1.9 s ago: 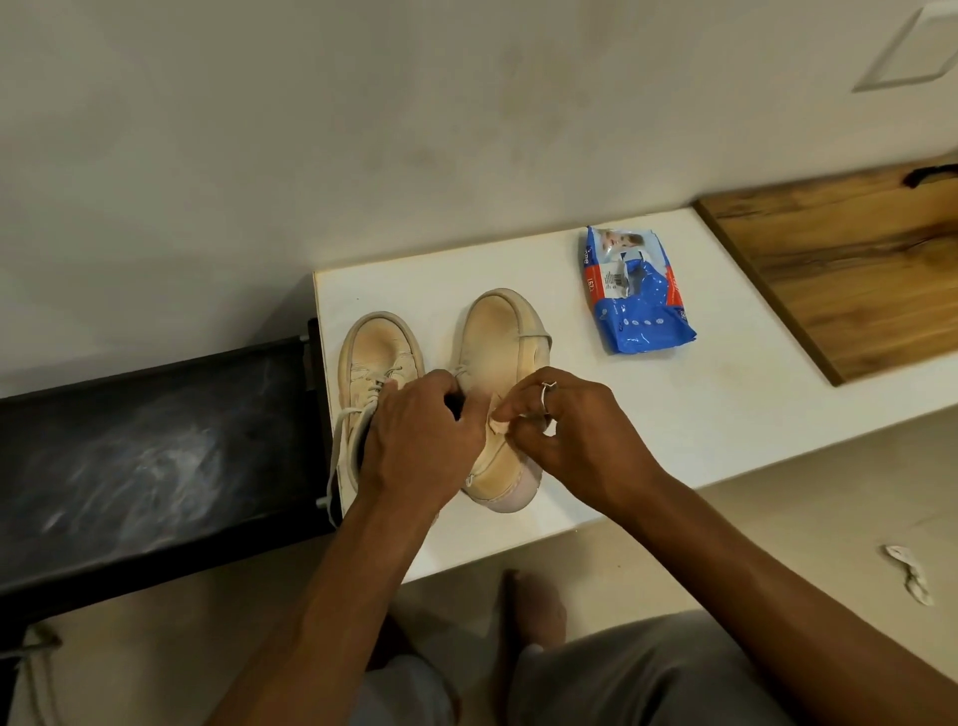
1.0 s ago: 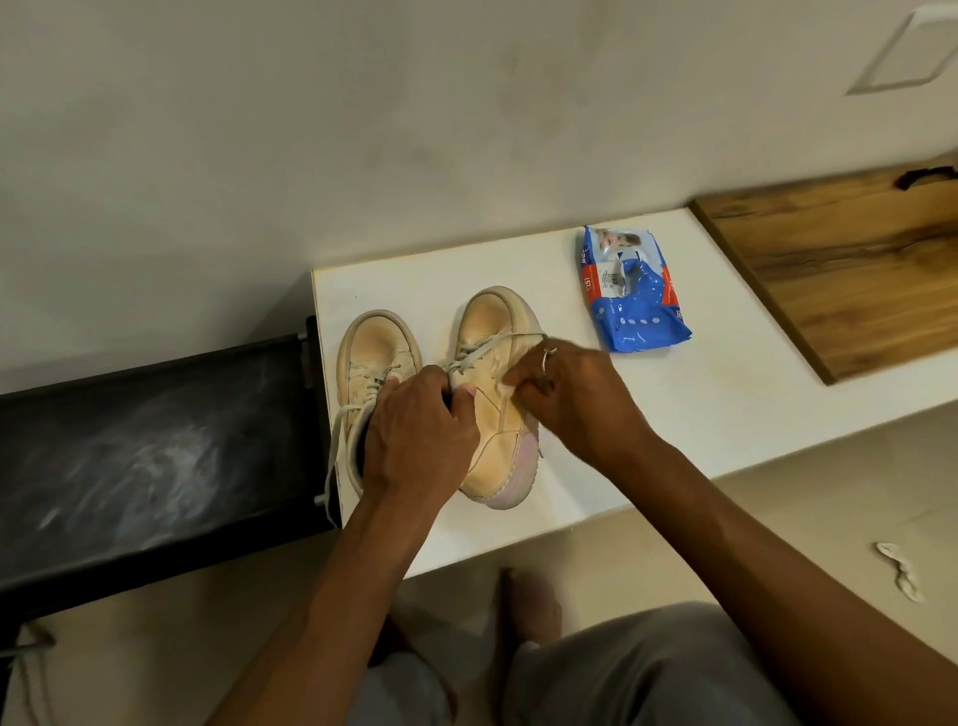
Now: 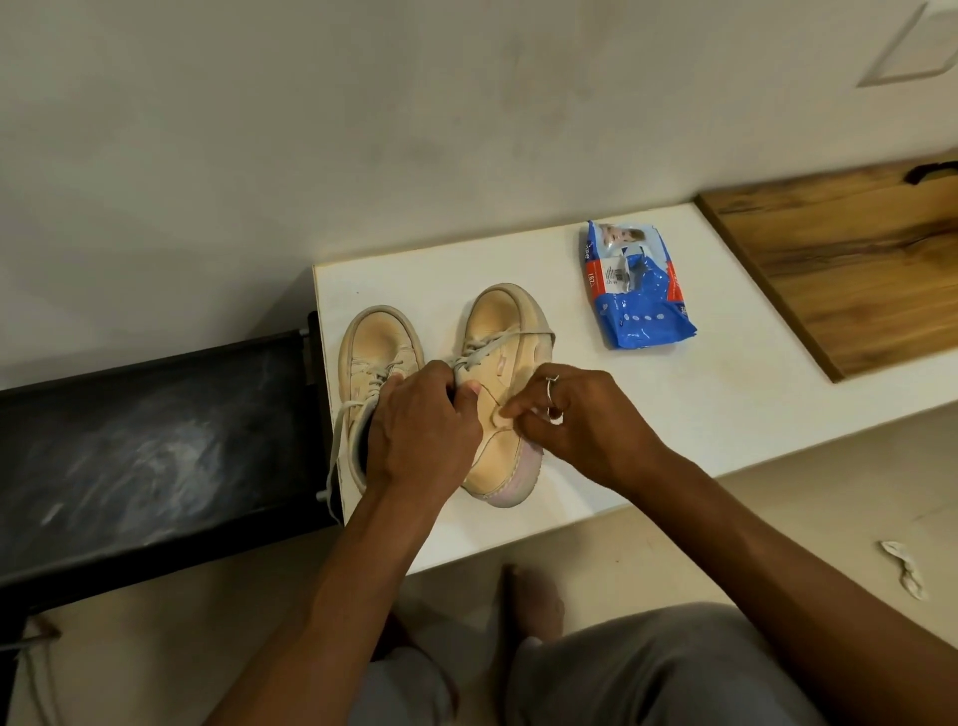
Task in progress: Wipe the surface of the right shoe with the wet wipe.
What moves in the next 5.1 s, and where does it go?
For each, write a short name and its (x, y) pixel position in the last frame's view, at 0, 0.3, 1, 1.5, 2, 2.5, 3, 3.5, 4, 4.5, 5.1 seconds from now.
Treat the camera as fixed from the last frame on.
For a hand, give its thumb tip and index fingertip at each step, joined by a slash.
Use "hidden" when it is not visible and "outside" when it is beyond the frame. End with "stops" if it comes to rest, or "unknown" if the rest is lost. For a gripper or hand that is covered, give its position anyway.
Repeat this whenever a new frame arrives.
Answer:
crumpled wet wipe: (501, 419) (494, 434) (489, 455) (490, 448) (488, 455) (486, 427) (498, 448) (485, 440) (501, 393) (491, 424) (498, 391)
left hand: (471, 374)/(458, 394) (470, 375)/(458, 395) (471, 374)/(455, 392) (471, 374)/(454, 397) (470, 373)/(452, 396) (471, 373)/(455, 394) (478, 400)/(450, 448) (475, 398)/(447, 449) (469, 396)/(474, 429) (497, 446)/(496, 437) (486, 446)/(486, 437)
right hand: (514, 421)/(501, 410) (506, 433)/(492, 425) (502, 457)/(488, 448) (502, 446)/(487, 439) (493, 453)/(481, 445) (502, 437)/(487, 422) (504, 457)/(496, 438) (494, 443)/(488, 427) (498, 394)/(499, 377) (493, 424)/(488, 416) (504, 393)/(502, 380)

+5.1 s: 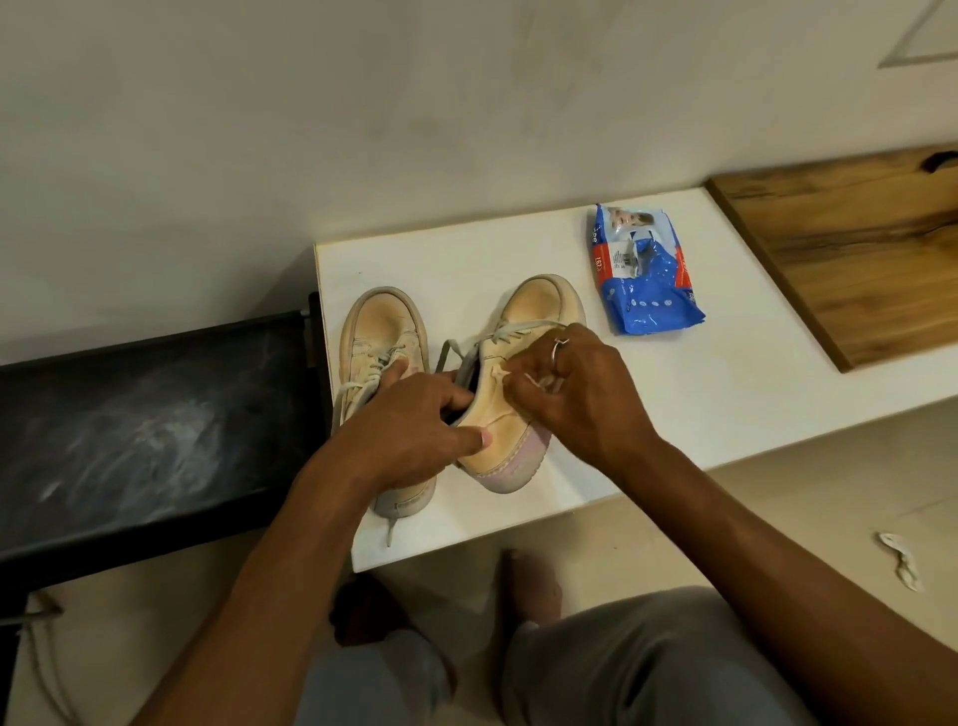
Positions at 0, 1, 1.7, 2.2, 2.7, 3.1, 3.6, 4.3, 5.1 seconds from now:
beige sneaker with pink heel trim: (512, 374) (508, 376) (521, 339) (520, 328) (508, 287) (508, 278) (501, 281) (495, 288) (498, 295)
crumpled wet wipe: (503, 374) (501, 384) (504, 367) (520, 349) (530, 317) (530, 266) (523, 270) (502, 317) (514, 297)
left hand: (490, 430)/(490, 421) (484, 453)/(482, 441) (492, 354)/(492, 377) (499, 328)/(497, 350) (457, 300)/(484, 307) (487, 311)/(528, 313) (499, 338)/(523, 334) (512, 347)/(535, 341) (521, 359)/(542, 349)
right hand: (509, 376)/(507, 364) (501, 390)/(499, 379) (519, 370)/(512, 359) (529, 357)/(533, 333) (546, 328)/(558, 310) (552, 280)/(557, 261) (546, 279)/(543, 265) (526, 316)/(519, 306) (534, 302)/(528, 298)

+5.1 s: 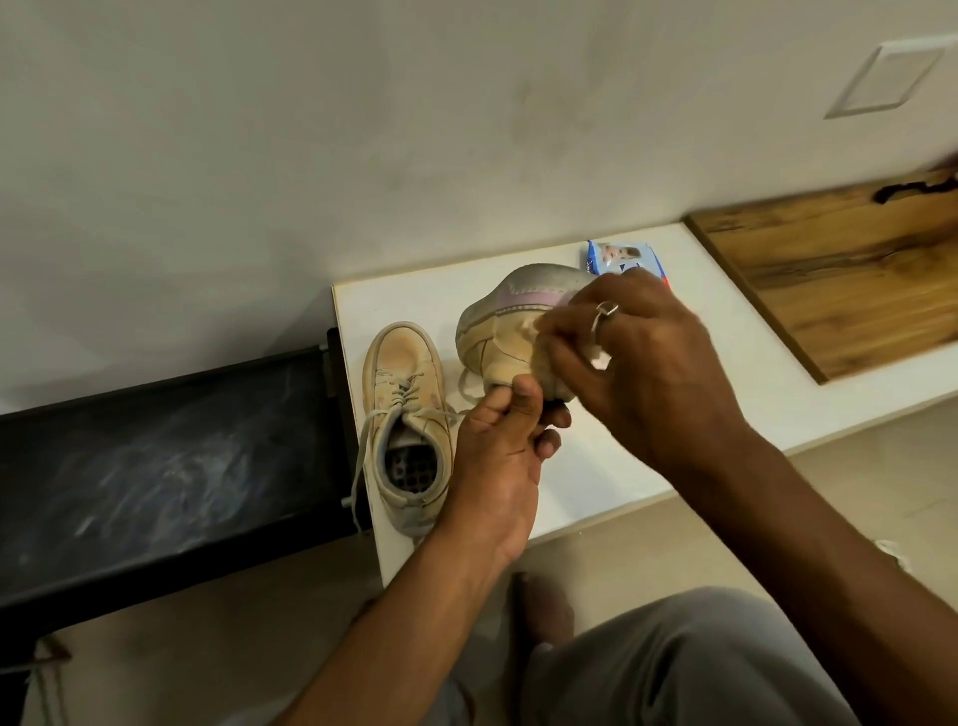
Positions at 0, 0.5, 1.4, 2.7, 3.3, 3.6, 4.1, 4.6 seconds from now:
beige sneaker with pink heel trim: (516, 326) (513, 327) (490, 333) (501, 323) (493, 313) (459, 292) (447, 293) (442, 294)
crumpled wet wipe: (533, 328) (533, 322) hidden (485, 367) (505, 326) (468, 310) (429, 322) (439, 315)
left hand: (538, 380)/(557, 371) (541, 382)/(564, 373) (545, 399)/(576, 393) (489, 371)/(515, 359) (468, 348)/(494, 350) (482, 346)/(481, 339) (443, 342)/(455, 351) (446, 344)/(457, 352)
right hand: (551, 332)/(544, 328) (549, 326)/(550, 330) (521, 357)/(529, 361) (515, 363)/(506, 347) (529, 332)/(523, 316) (491, 316)/(483, 291) (456, 320)/(451, 302) (460, 314)/(456, 300)

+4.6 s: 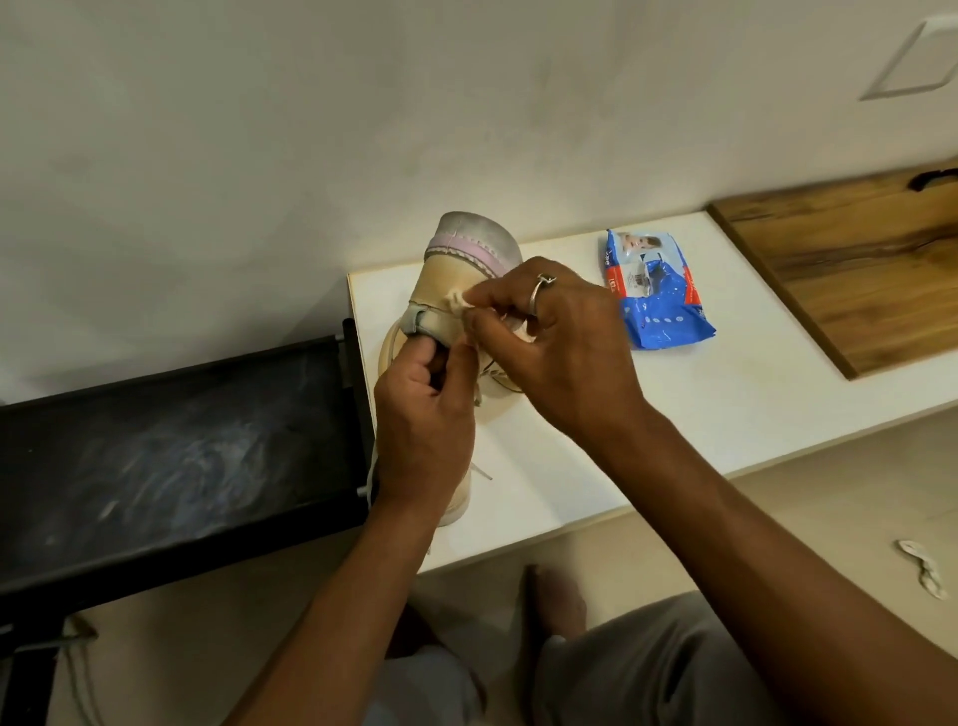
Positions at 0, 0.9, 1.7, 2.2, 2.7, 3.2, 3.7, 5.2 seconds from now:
beige sneaker with pink heel trim: (461, 281) (460, 280) (466, 280) (477, 282) (464, 286) (457, 294) (446, 291) (420, 304)
crumpled wet wipe: (458, 302) (462, 283) (472, 283) (462, 305) (463, 314) (480, 300) (471, 280) (451, 316)
left hand: (465, 332)/(475, 340) (476, 332)/(479, 346) (487, 342)/(488, 366) (490, 339)/(492, 355) (469, 332)/(473, 353) (451, 326)/(447, 331) (461, 358)/(439, 308) (453, 363)/(430, 346)
right hand: (479, 302)/(475, 287) (481, 283)/(475, 272) (489, 275)/(484, 264) (488, 303)/(486, 288) (488, 315)/(486, 295) (499, 301)/(497, 289) (487, 292)/(482, 265) (458, 325)/(454, 321)

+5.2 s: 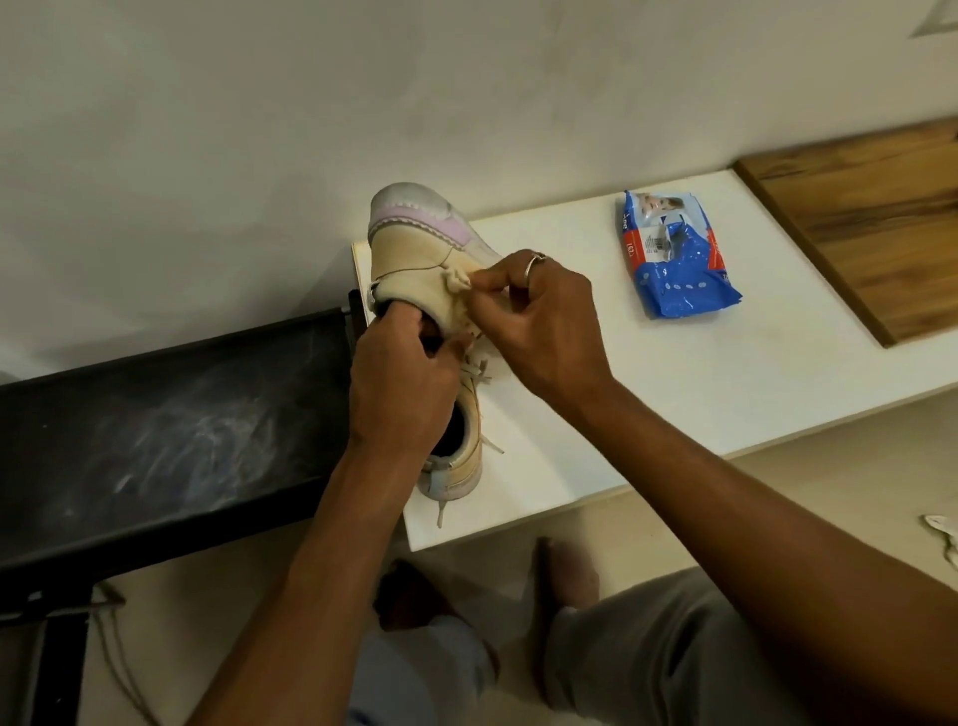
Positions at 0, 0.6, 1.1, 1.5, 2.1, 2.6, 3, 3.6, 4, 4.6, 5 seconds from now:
beige sneaker with pink heel trim: (425, 269) (426, 276) (430, 274) (429, 273) (467, 291) (462, 300) (456, 306) (453, 308) (449, 311) (449, 308) (443, 304)
crumpled wet wipe: (458, 281) (451, 289) (455, 277) (467, 282) (509, 284) (471, 308) (492, 335) (493, 334) (485, 323) (480, 322) (451, 304)
left hand: (461, 332)/(437, 314) (459, 335)/(438, 318) (464, 332)/(441, 319) (464, 325)/(438, 307) (446, 280)/(468, 319) (424, 296)/(439, 311) (418, 294)/(436, 315) (417, 298)/(432, 315) (414, 302)/(429, 319) (420, 298)/(432, 314) (427, 299)/(436, 310)
right hand: (465, 291)/(462, 286) (461, 296)/(456, 292) (466, 285)/(462, 279) (480, 287)/(477, 277) (522, 287)/(517, 274) (491, 298)/(477, 288) (510, 326)/(494, 318) (508, 320)/(492, 308) (491, 315)/(480, 305) (491, 311)/(485, 300) (467, 289)/(457, 278)

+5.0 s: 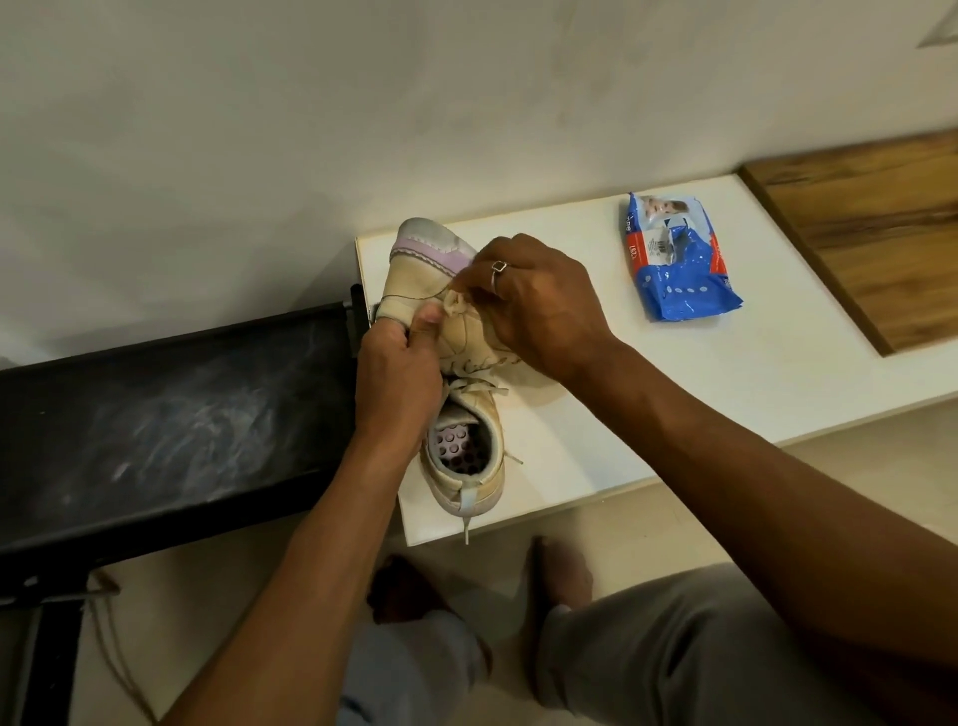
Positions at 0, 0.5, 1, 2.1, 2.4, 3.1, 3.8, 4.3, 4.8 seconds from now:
beige sneaker with pink heel trim: (446, 302) (439, 300) (448, 300) (473, 299) (476, 301) (513, 289) (552, 257) (635, 275) (590, 291)
crumpled wet wipe: (454, 302) (442, 302) (464, 300) (474, 309) (483, 299) (573, 312) (588, 275) (674, 232) (576, 313)
left hand: (430, 297)/(438, 307) (425, 296)/(433, 313) (436, 292)/(442, 305) (459, 320)/(469, 318) (461, 331)/(471, 320) (530, 338)/(493, 302) (566, 267)/(553, 280) (577, 323)/(617, 304) (565, 335)/(581, 309)
right hand: (470, 288)/(461, 277) (461, 287)/(449, 281) (483, 290)/(473, 278) (490, 303)/(482, 297) (500, 292)/(492, 294) (577, 300)/(573, 308) (597, 276)/(598, 273) (679, 246)/(698, 236) (599, 314)/(587, 305)

